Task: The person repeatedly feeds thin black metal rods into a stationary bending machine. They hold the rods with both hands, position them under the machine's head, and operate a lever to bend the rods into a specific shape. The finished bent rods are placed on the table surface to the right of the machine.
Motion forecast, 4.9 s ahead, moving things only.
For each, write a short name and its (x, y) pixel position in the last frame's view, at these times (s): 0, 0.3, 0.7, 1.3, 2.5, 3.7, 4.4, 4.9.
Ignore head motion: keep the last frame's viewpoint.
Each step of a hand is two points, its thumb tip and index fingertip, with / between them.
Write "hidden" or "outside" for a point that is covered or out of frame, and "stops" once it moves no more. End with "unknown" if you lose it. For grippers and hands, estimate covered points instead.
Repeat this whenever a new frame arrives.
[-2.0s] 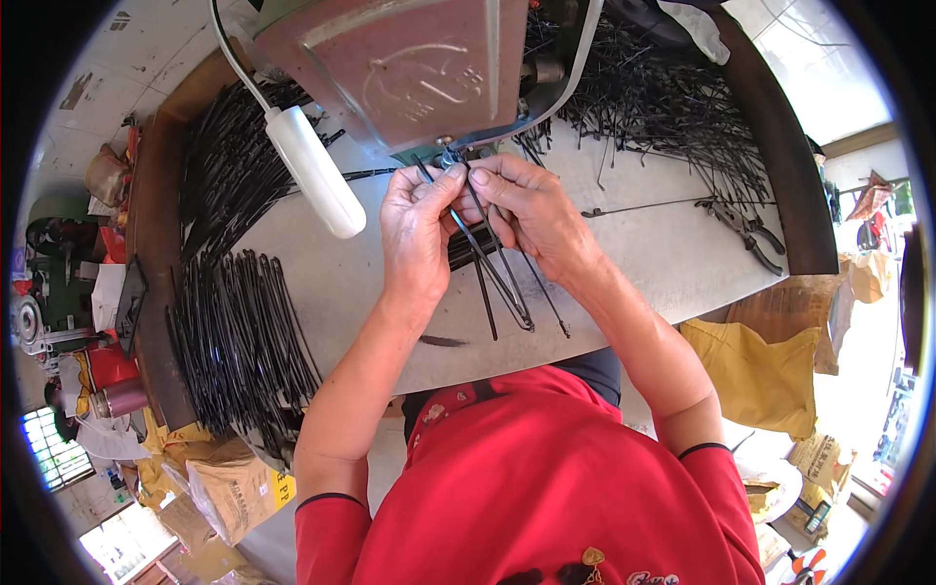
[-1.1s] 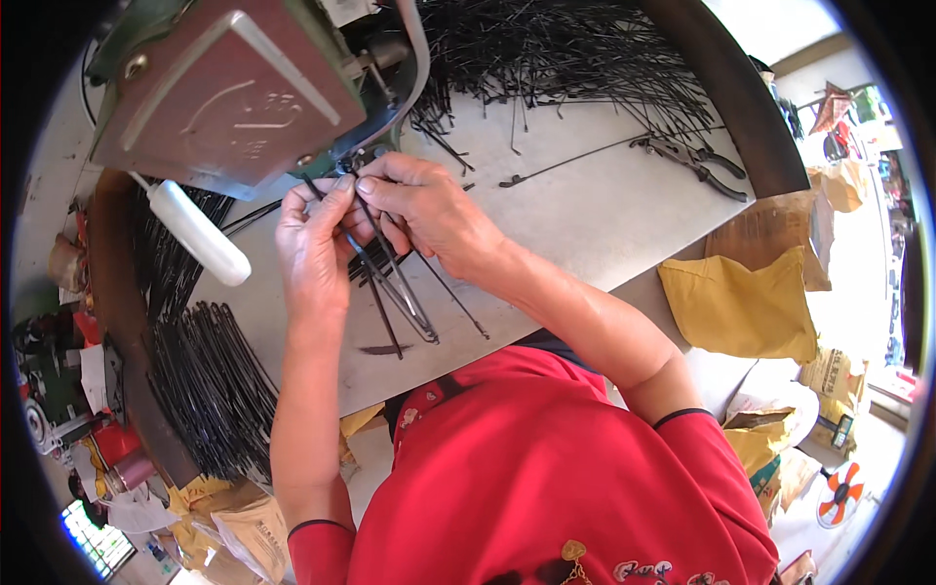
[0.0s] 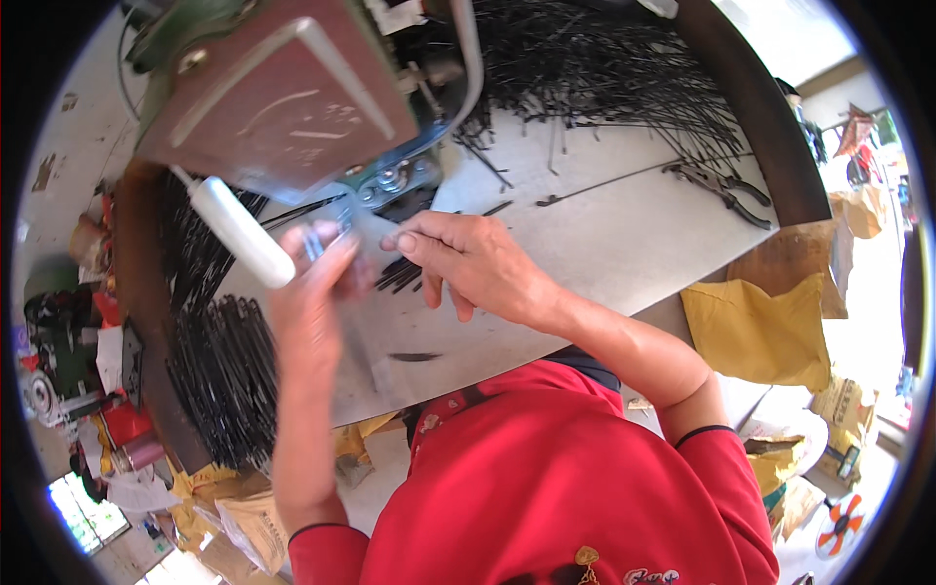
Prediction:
folded black metal rib assembly: (344, 300) (282, 375) hidden hidden hidden hidden hidden hidden
thin black wire rod: hidden hidden (572, 143) (535, 183) (483, 219) (429, 199) (410, 186) (409, 186)
short black metal rod: hidden (426, 238) (428, 222) (373, 246) (355, 257) (380, 195) stops
left hand: (344, 244)/(331, 236) (291, 287)/(276, 263) (412, 231)/(409, 225) (352, 269)/(356, 238) (345, 269)/(337, 264) (380, 199)/(380, 174) stops
right hand: (426, 226)/(424, 238) (558, 138)/(580, 140) (586, 156)/(589, 151) (548, 203)/(542, 194) (502, 239)/(493, 230) (449, 208)/(442, 193) (438, 210)/(424, 185) (440, 212)/(424, 182)

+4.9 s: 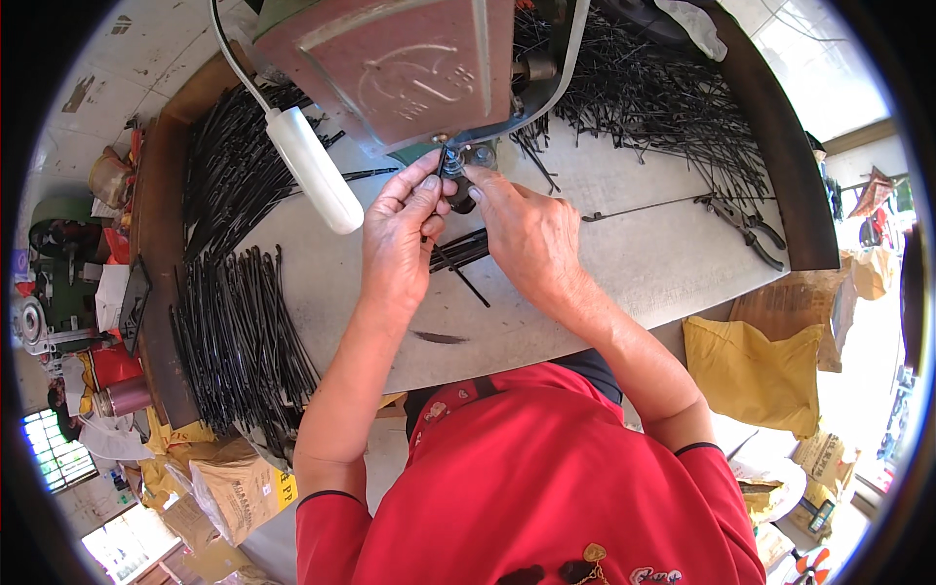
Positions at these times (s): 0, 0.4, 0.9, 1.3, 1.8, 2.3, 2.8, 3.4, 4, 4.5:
thin black wire rod: (467, 171) (465, 171) (465, 169) (464, 171) (464, 171) (463, 173) (462, 174) (536, 223) (498, 223) (481, 165)
short black metal rod: (437, 178) (437, 179) (442, 183) (440, 178) (440, 182) (444, 183) (433, 163) (491, 237) (512, 282) (471, 228)
long black metal rib: (361, 174) (361, 174) (361, 174) (361, 174) (361, 174) (361, 174) (361, 174) (361, 174) (401, 216) (435, 252)
left hand: (437, 182)/(441, 157) (437, 183)/(441, 158) (438, 183)/(442, 159) (436, 183)/(443, 159) (439, 185)/(441, 160) (442, 184)/(442, 161) (426, 181)/(433, 163) (458, 231)/(462, 216) (407, 172)/(402, 149) (438, 175)/(433, 154)
right hand: (491, 202)/(481, 171) (495, 205)/(479, 168) (492, 203)/(477, 171) (490, 210)/(474, 169) (492, 209)/(475, 167) (487, 203)/(479, 179) (478, 186)/(471, 178) (535, 232)/(531, 200) (500, 256)/(497, 244) (466, 180)/(458, 178)

